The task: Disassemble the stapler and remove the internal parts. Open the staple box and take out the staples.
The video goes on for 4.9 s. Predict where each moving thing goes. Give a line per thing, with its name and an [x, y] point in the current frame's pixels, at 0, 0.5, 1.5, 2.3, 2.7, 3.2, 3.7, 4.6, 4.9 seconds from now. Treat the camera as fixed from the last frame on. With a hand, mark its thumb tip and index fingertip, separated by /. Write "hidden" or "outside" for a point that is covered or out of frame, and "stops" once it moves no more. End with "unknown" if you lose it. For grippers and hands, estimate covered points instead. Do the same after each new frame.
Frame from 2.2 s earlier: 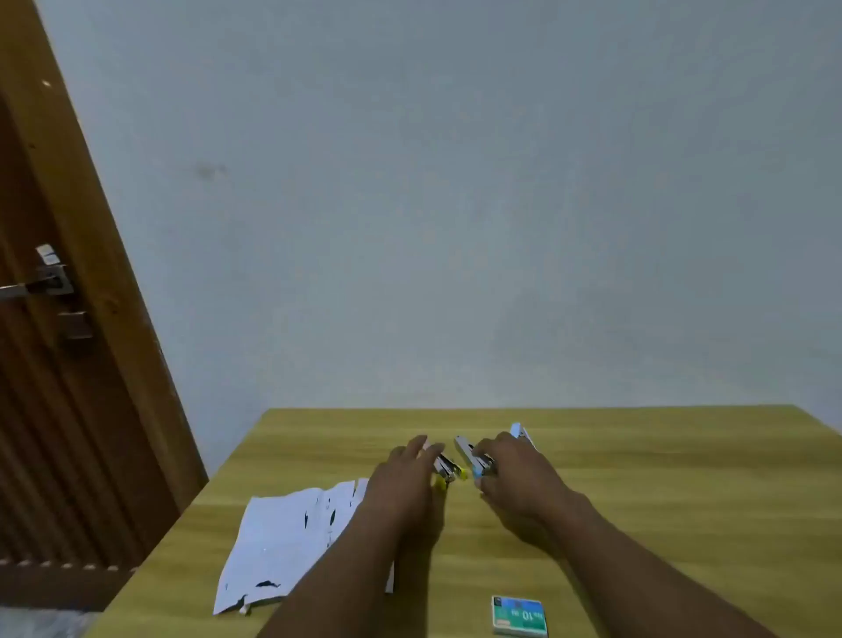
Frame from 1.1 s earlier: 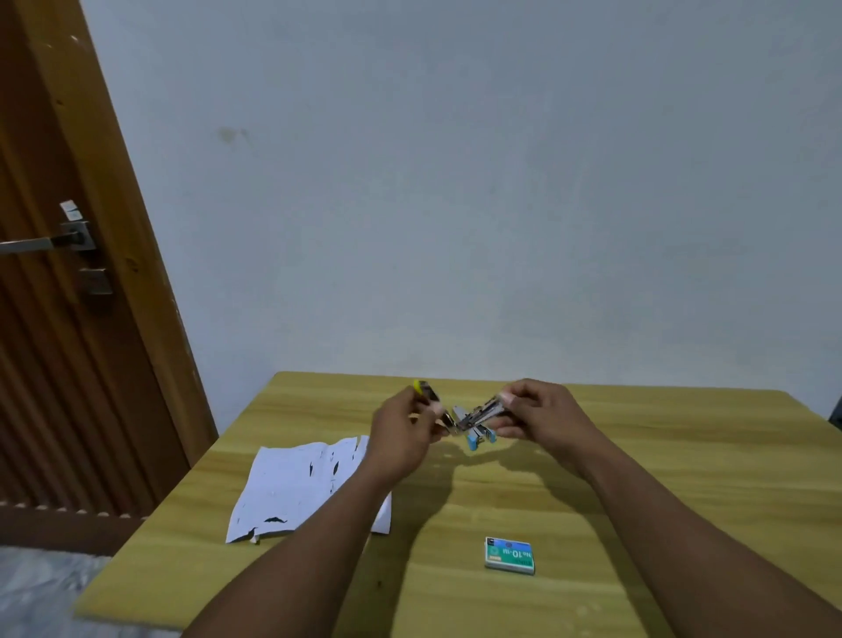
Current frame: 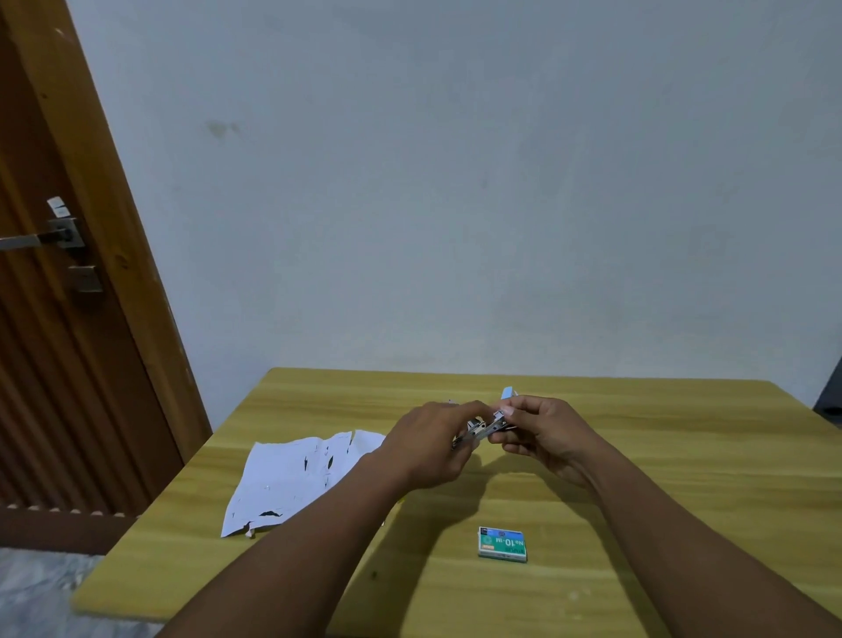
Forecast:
yellow-tipped metal stapler: [482, 429] [478, 431] [461, 432] [458, 428] [450, 418] [455, 416] [439, 467] [424, 482] [424, 482]
small piece of staples: hidden hidden hidden hidden hidden [472, 452] [478, 462] [491, 484] [491, 484]
left hand: [474, 435]/[492, 413] [461, 431]/[453, 427] [451, 441]/[446, 443] [450, 436]/[445, 438] [433, 433]/[432, 429] [424, 421]/[433, 429] [428, 468]/[425, 465] [495, 557]/[489, 522] [484, 555]/[480, 520]
right hand: [500, 410]/[490, 411] [496, 417]/[491, 418] [497, 415]/[483, 411] [486, 423]/[479, 407] [490, 419]/[486, 421] [478, 414]/[464, 418] [466, 433]/[483, 467] [503, 563]/[492, 535] [507, 556]/[496, 530]

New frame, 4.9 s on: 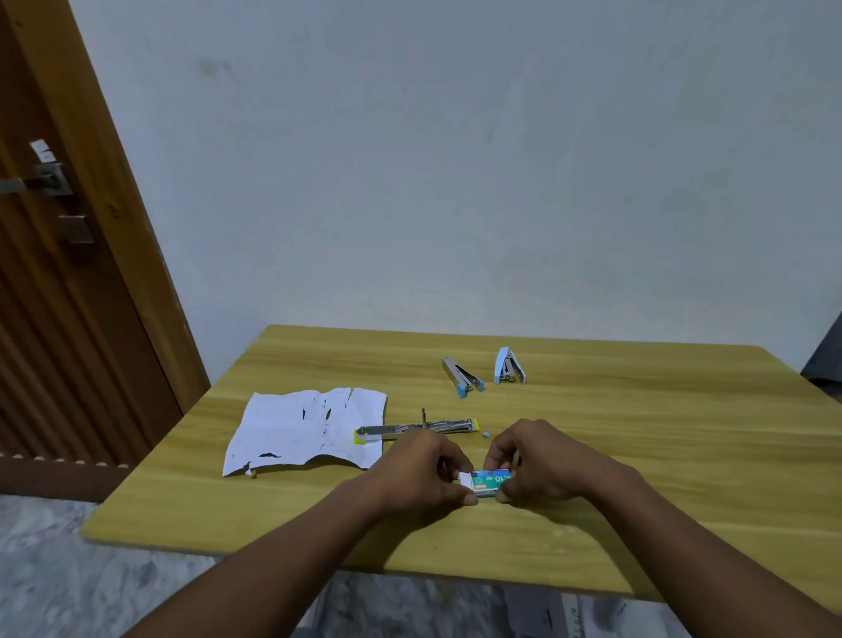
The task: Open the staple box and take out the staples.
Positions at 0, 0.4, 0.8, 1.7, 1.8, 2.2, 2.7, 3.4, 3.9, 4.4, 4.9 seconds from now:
yellow-tipped metal stapler: [418, 429] [418, 429] [435, 426] [429, 428] [430, 428] [429, 430] [420, 430] [420, 430] [421, 431] [423, 431] [430, 430]
left hand: [477, 497]/[473, 466] [454, 494]/[446, 472] [428, 435]/[429, 424] [423, 435]/[426, 413] [423, 434]/[426, 412] [423, 436]/[423, 419] [425, 439]/[421, 420] [426, 438]/[421, 421] [425, 438]/[421, 420] [424, 437]/[421, 421] [425, 436]/[419, 411]
right hand: [498, 498]/[488, 475] [507, 499]/[497, 473] [473, 476]/[458, 478] [479, 473]/[474, 477] [475, 477]/[472, 481] [470, 422]/[460, 422] [438, 425]/[435, 424] [440, 434]/[440, 435] [439, 428]/[436, 428] [447, 435]/[436, 429] [469, 421]/[458, 416]

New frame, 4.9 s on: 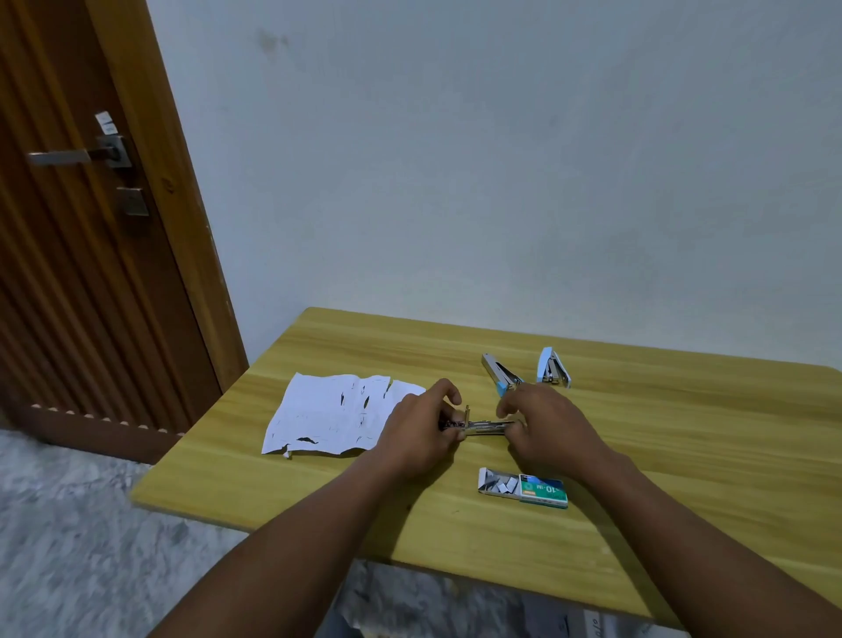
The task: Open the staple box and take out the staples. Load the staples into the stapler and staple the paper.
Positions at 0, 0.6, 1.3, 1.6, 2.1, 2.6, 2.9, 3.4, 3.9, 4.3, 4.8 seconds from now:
yellow-tipped metal stapler: [471, 428] [477, 427] [469, 427] [476, 428] [465, 426] [486, 426] [485, 433] [494, 385] [525, 373] [537, 389] [548, 382]
torn white paper: [335, 414] [335, 414] [335, 414] [335, 414] [335, 414] [335, 414] [335, 414] [335, 414] [335, 414] [443, 384] [461, 352]
left hand: [464, 433]/[459, 407] [472, 423]/[482, 415] [458, 426]/[467, 414] [465, 428]/[487, 417] [440, 427]/[445, 410] [475, 419]/[479, 399] [484, 431]/[477, 425] [486, 392]/[479, 396] [418, 399]/[358, 365] [445, 389]/[440, 371] [405, 303]/[432, 336]
right hand: [512, 422]/[499, 415] [504, 423]/[495, 418] [496, 424]/[483, 425] [506, 424]/[500, 426] [507, 431]/[511, 432] [498, 436]/[495, 431] [505, 432]/[500, 427] [503, 377]/[497, 390] [542, 345]/[540, 356] [492, 367]/[501, 381] [507, 351]/[505, 365]

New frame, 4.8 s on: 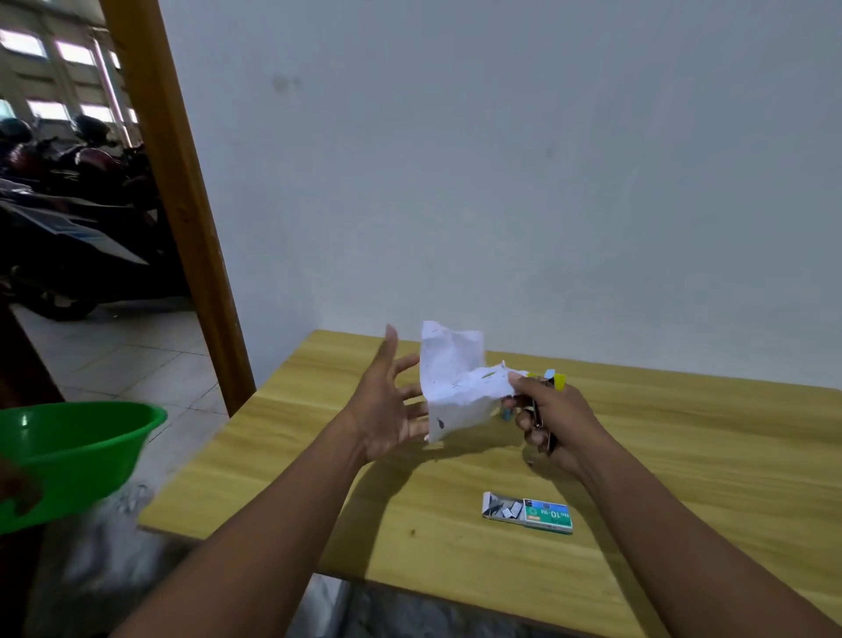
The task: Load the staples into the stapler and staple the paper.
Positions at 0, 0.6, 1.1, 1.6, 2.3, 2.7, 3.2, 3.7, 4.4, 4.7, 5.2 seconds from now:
yellow-tipped metal stapler: [550, 405] [554, 376] [549, 388] [538, 434] [508, 429] [508, 431] [510, 433] [508, 432] [517, 439] [549, 407] [577, 423]
torn white paper: [460, 381] [491, 416] [478, 372] [462, 348] [469, 341] [469, 344] [474, 347] [481, 350] [464, 365] [415, 389] [428, 412]
left hand: [409, 329]/[436, 359] [465, 400]/[461, 394] [459, 379]/[436, 371] [466, 376]/[458, 366] [470, 376]/[463, 349] [471, 384]/[460, 348] [475, 395]/[460, 353] [469, 396]/[466, 352] [470, 388]/[466, 376] [423, 403]/[404, 396] [425, 412]/[390, 418]
right hand: [509, 375]/[508, 389] [512, 377]/[516, 379] [507, 373]/[508, 387] [513, 388]/[514, 430] [494, 386]/[483, 408] [492, 388]/[482, 409] [497, 390]/[488, 411] [495, 390]/[486, 412] [483, 393]/[482, 415] [534, 406]/[564, 428] [535, 408]/[551, 387]

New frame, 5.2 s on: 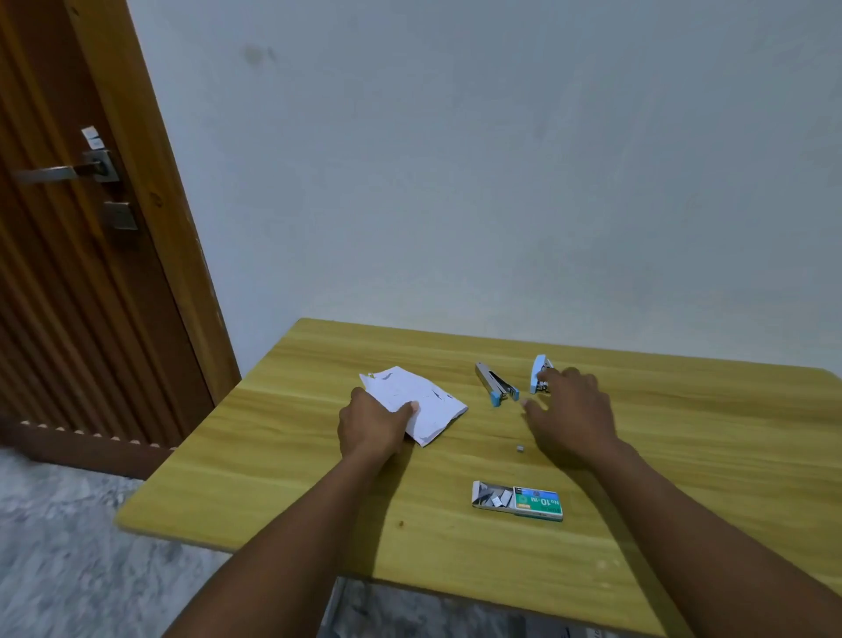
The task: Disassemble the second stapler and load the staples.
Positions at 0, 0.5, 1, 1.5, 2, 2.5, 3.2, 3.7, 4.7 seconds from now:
yellow-tipped metal stapler: [571, 413] [607, 433] stops
blue-tipped metal stapler: [496, 384] [481, 388] [493, 384] [483, 383] [496, 390] [501, 396] [504, 403] [508, 402] [507, 388]
torn white paper: [416, 401] [426, 398] [377, 408] stops
left hand: [413, 401]/[378, 407] [444, 413]/[442, 367] [500, 395]/[494, 397] [458, 344]/[466, 357] [491, 408]/[495, 379] [495, 409]/[522, 370] [500, 421]/[498, 395] [494, 401]/[473, 392] [472, 400]/[483, 397]
right hand: [525, 394]/[541, 373] [494, 372]/[504, 392] [505, 376]/[504, 381] [524, 374]/[518, 382] [527, 375]/[518, 377] [530, 376]/[517, 375] [526, 386]/[515, 388] [533, 386]/[522, 394] [527, 390]/[523, 391]

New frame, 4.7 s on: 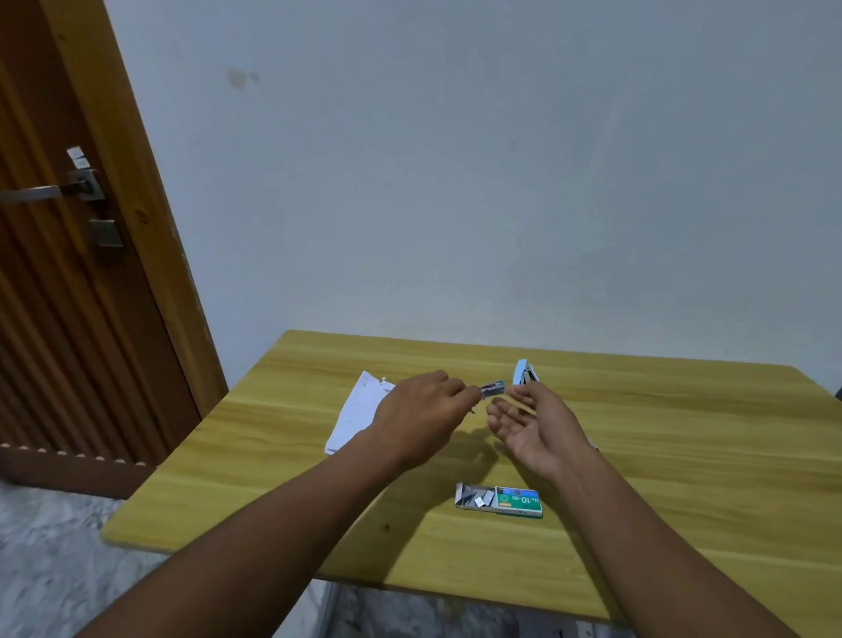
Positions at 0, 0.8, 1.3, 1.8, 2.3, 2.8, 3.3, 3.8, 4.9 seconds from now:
blue-tipped metal stapler: [487, 391] [454, 405] [450, 423] [454, 425] [458, 434] [458, 440] [469, 437] [471, 428] [475, 419]
left hand: [454, 404]/[464, 400] [442, 415]/[436, 411] [437, 432]/[432, 425] [441, 436]/[431, 427] [451, 443]/[443, 432] [453, 454]/[448, 439] [448, 445]/[441, 431] [461, 439]/[448, 434] [462, 423]/[458, 418]
right hand: [507, 392]/[503, 394] [503, 422]/[497, 431] [467, 503]/[488, 501] [484, 451]/[493, 454] [468, 437]/[467, 431] [467, 453]/[466, 445] [487, 416]/[496, 416] [476, 405]/[479, 415] [492, 418]/[479, 407]

